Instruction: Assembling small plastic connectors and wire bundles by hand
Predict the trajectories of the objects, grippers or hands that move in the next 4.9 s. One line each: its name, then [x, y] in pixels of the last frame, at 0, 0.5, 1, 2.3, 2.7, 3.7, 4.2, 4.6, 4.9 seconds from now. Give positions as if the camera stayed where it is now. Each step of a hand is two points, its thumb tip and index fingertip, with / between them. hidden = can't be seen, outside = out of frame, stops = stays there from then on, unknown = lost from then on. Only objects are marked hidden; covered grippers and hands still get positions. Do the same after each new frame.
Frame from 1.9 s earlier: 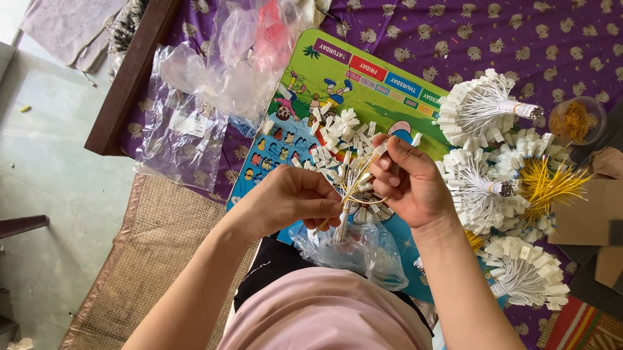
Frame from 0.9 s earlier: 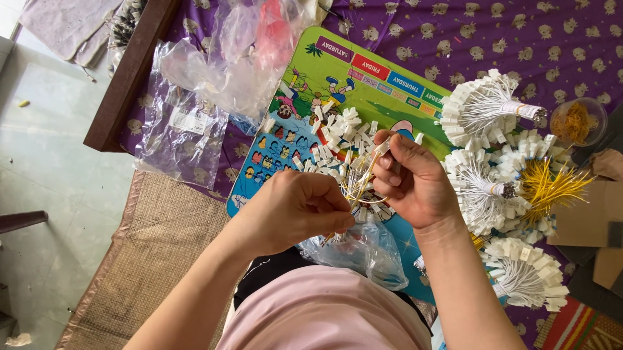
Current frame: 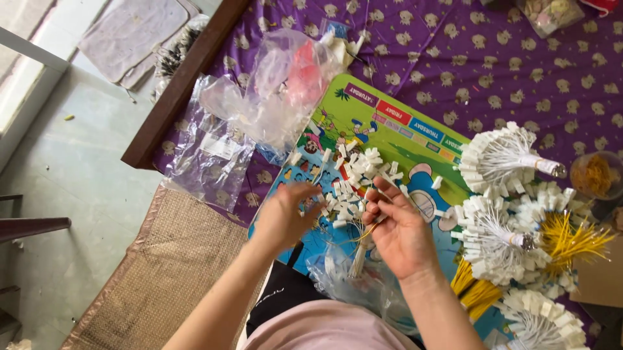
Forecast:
bundle of white wires: [360, 253] [360, 253] [360, 253] [390, 248] [394, 251] [401, 260] [398, 257] [400, 257] [406, 235]
bunch of yellow and white wires with connectors: [369, 220] [368, 211] [368, 211] [389, 215] [396, 221] [401, 225] [405, 225] [412, 216] [389, 212]
left hand: [328, 209]/[324, 200] [275, 189]/[281, 197] [185, 141]/[184, 139] [381, 231]/[377, 246] [389, 248]/[386, 250] [361, 283]/[374, 287] [354, 273]/[368, 279] [342, 249]/[337, 252] [385, 245]/[360, 201]
right hand: [382, 203]/[377, 181] [380, 200]/[375, 185] [379, 247]/[372, 252] [381, 245]/[370, 243] [389, 244]/[383, 236] [393, 239]/[384, 245] [394, 237]/[387, 241] [408, 233]/[402, 236] [393, 236]/[381, 246]

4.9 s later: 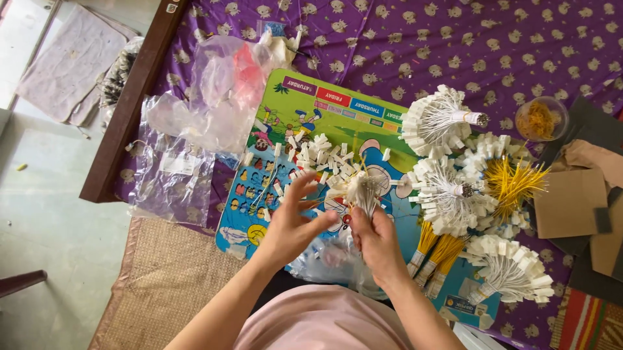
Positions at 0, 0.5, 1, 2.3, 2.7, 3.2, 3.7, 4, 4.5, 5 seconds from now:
bundle of white wires: [366, 204] [371, 213] [382, 211] [365, 223] [350, 234] [357, 230] [374, 221] [388, 221] [387, 220] [378, 218]
bunch of yellow and white wires with connectors: [348, 187] [337, 193] [334, 197] [261, 192] [262, 192] [268, 192] stops
left hand: [342, 216]/[317, 182] [337, 192]/[335, 174] [357, 203]/[358, 195] [272, 196]/[252, 183] [281, 205]/[277, 194] [324, 228]/[316, 227] [343, 216]/[342, 214] [335, 216]/[340, 219] [347, 226]/[346, 222] [333, 207]/[338, 210]
right hand: [357, 208]/[349, 221] [355, 205]/[355, 221] [366, 206]/[350, 214] [347, 233]/[347, 248] [339, 247]/[338, 259] [342, 237]/[356, 258] [343, 220]/[344, 219] [362, 223]/[362, 222] [353, 219]/[354, 218] [352, 226]/[351, 227]

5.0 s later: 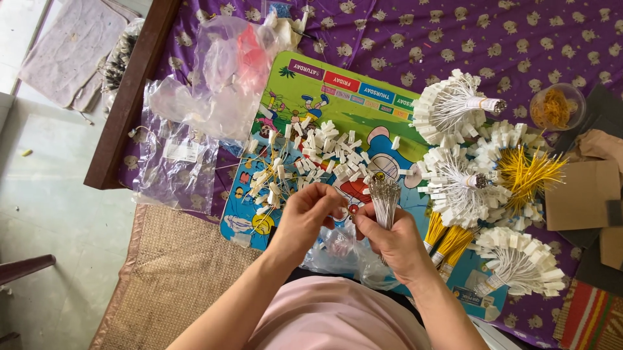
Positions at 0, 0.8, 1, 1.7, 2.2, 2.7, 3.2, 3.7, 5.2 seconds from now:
bundle of white wires: [384, 210] [388, 211] [386, 211] [377, 208] [368, 207] [362, 232] [365, 199] [367, 204] [343, 234]
thin yellow rubber band: [349, 213] [354, 217] [354, 228] [317, 186] [340, 199] [334, 198] [329, 196] [341, 200] hidden
left hand: [338, 199]/[343, 201] [339, 213]/[344, 215] [344, 236]/[361, 239] [345, 209]/[333, 172] [359, 217]/[353, 186] [365, 235]/[356, 193] [358, 226]/[334, 167] [338, 195]/[344, 185] [353, 215]/[308, 149]
right hand: [356, 218]/[356, 220] [358, 211]/[356, 215] [363, 204]/[356, 221] [370, 213]/[359, 222] [366, 216]/[345, 216] [347, 261]/[345, 261] [368, 206]/[349, 209] [365, 224]/[353, 220] [353, 232]/[349, 236]

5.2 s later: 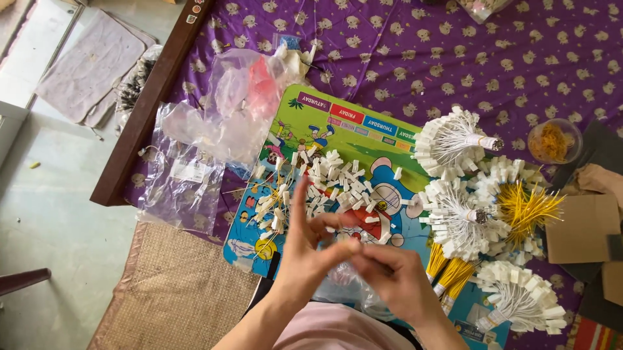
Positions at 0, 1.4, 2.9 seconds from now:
bundle of white wires: [345, 261] [346, 242] [346, 242]
clear bluish plastic bag with red contents: [347, 289] [377, 285] [390, 297]
left hand: [357, 245]/[314, 178] [343, 264]/[345, 264] [337, 259]/[330, 263]
right hand: [355, 260]/[351, 263] [422, 264]/[407, 257] [384, 289]/[385, 273]

